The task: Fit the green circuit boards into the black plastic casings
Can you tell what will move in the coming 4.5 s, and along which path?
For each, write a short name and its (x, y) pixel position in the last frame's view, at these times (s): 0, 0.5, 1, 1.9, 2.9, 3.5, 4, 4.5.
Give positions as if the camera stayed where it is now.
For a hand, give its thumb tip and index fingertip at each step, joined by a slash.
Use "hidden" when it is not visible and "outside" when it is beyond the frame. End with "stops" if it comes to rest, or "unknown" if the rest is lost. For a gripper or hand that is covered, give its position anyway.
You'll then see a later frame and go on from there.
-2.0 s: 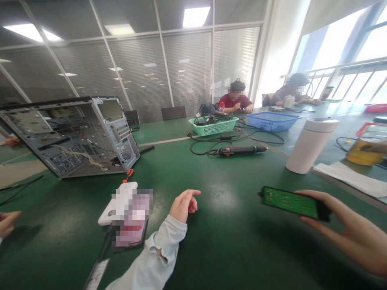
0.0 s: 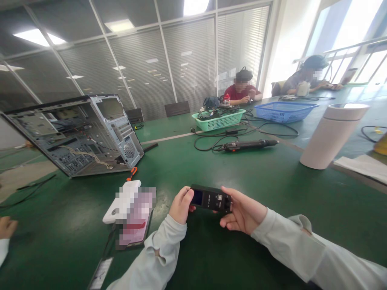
green circuit board with small display: hidden hidden (211, 195) (215, 199) (213, 208) (215, 204) (192, 192) (186, 190)
black plastic casing: (210, 199) (218, 200) (215, 202) (217, 201) (223, 208) (224, 211) (222, 219) (217, 196)
left hand: (192, 189)/(195, 197) (202, 195)/(199, 207) (206, 200)/(199, 199) (205, 199)/(202, 201) (220, 220)/(214, 206) (213, 209)/(210, 201) (185, 183)/(190, 186) (180, 185)/(189, 189)
right hand: (220, 189)/(213, 201) (222, 189)/(220, 185) (224, 198)/(221, 180) (216, 200)/(217, 190) (216, 213)/(215, 201) (216, 213)/(211, 188) (216, 196)/(213, 194) (222, 191)/(215, 201)

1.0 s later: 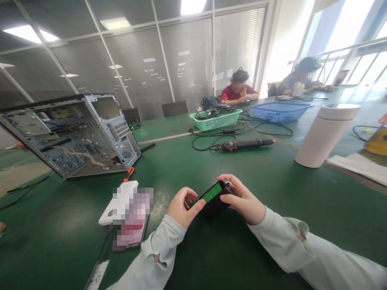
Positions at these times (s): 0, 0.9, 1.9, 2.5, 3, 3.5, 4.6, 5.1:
green circuit board with small display: (209, 195) (213, 199) (211, 207) (213, 203) (190, 192) (184, 190) stops
black plastic casing: (213, 201) (215, 200) (221, 207) (222, 210) (220, 218) (215, 196) (220, 194) (283, 200)
left hand: (204, 200)/(197, 199) (203, 199)/(200, 201) (218, 220)/(211, 205) (211, 208)/(208, 200) (182, 183)/(188, 186) stops
right hand: (222, 197)/(219, 180) (214, 200)/(215, 190) (214, 212)/(213, 200) (214, 213)/(209, 187) (214, 196)/(210, 194) (220, 190)/(213, 200) (229, 202)/(225, 188) unknown

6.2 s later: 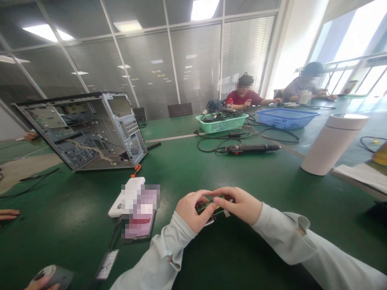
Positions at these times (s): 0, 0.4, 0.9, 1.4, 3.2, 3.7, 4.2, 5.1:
green circuit board with small display: (212, 209) (219, 208) (214, 212) (218, 202) hidden hidden (299, 208) (212, 192)
black plastic casing: (382, 218) (382, 218) (382, 218) (382, 218) (382, 218) (328, 213) (303, 211) (214, 193)
left hand: (214, 204)/(213, 195) (199, 190)/(208, 189) (195, 185)/(208, 197) (195, 186)/(205, 187) (194, 185)/(205, 188) (196, 186)/(206, 189) (196, 186)/(207, 189) (198, 189)/(202, 182)
right hand: (212, 199)/(210, 198) (218, 192)/(215, 211) (214, 204)/(198, 227) (221, 191)/(211, 207) unknown

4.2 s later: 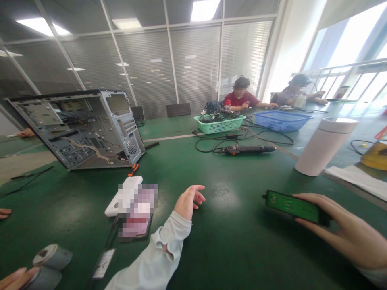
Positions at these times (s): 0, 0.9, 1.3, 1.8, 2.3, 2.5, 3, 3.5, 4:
green circuit board with small display: (293, 206) (210, 191) (211, 185) hidden hidden hidden (216, 187) (211, 193) (206, 199)
black plastic casing: (296, 209) (212, 191) (214, 187) (215, 195) (215, 200) (217, 197) (224, 192) (225, 196) (225, 200)
left hand: (194, 185)/(204, 189) (196, 188)/(200, 181) (198, 189)/(198, 180) (197, 187)/(201, 187) (194, 185)/(200, 205) (197, 186)/(203, 189) (211, 198)/(208, 198) (202, 195)/(202, 197) (202, 191)/(207, 199)
right hand: (302, 220)/(295, 199) (217, 197)/(215, 183) (221, 191)/(220, 175) (217, 185)/(225, 194) (220, 193)/(219, 211) (219, 189)/(218, 195) (224, 183)/(225, 179) (223, 182)/(221, 186) (219, 186)/(221, 186)

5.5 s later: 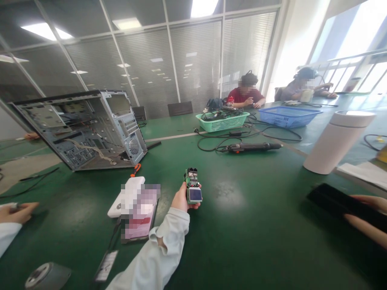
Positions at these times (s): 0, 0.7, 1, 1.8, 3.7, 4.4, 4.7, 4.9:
green circuit board with small display: (193, 186) (197, 190) (206, 198) (217, 192) hidden hidden hidden hidden
left hand: (187, 181)/(201, 186) (191, 180)/(205, 190) (202, 185)/(209, 201) (203, 186)/(206, 189) (201, 192)/(207, 187) stops

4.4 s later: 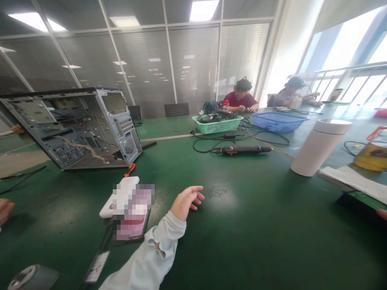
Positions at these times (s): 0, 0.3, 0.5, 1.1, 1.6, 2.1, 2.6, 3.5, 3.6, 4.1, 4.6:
black plastic casing: hidden hidden hidden (199, 198) (210, 192) (208, 194) (215, 191) (219, 203) (217, 205) (219, 207) (226, 200)
left hand: (196, 193)/(202, 189) (196, 193)/(203, 189) (196, 192)/(203, 189) (182, 182)/(192, 180) (199, 195)/(196, 180) (187, 184)/(193, 198) (206, 203)/(204, 191) (211, 202)/(214, 200) (211, 201)/(217, 204) (211, 201)/(215, 212) unknown

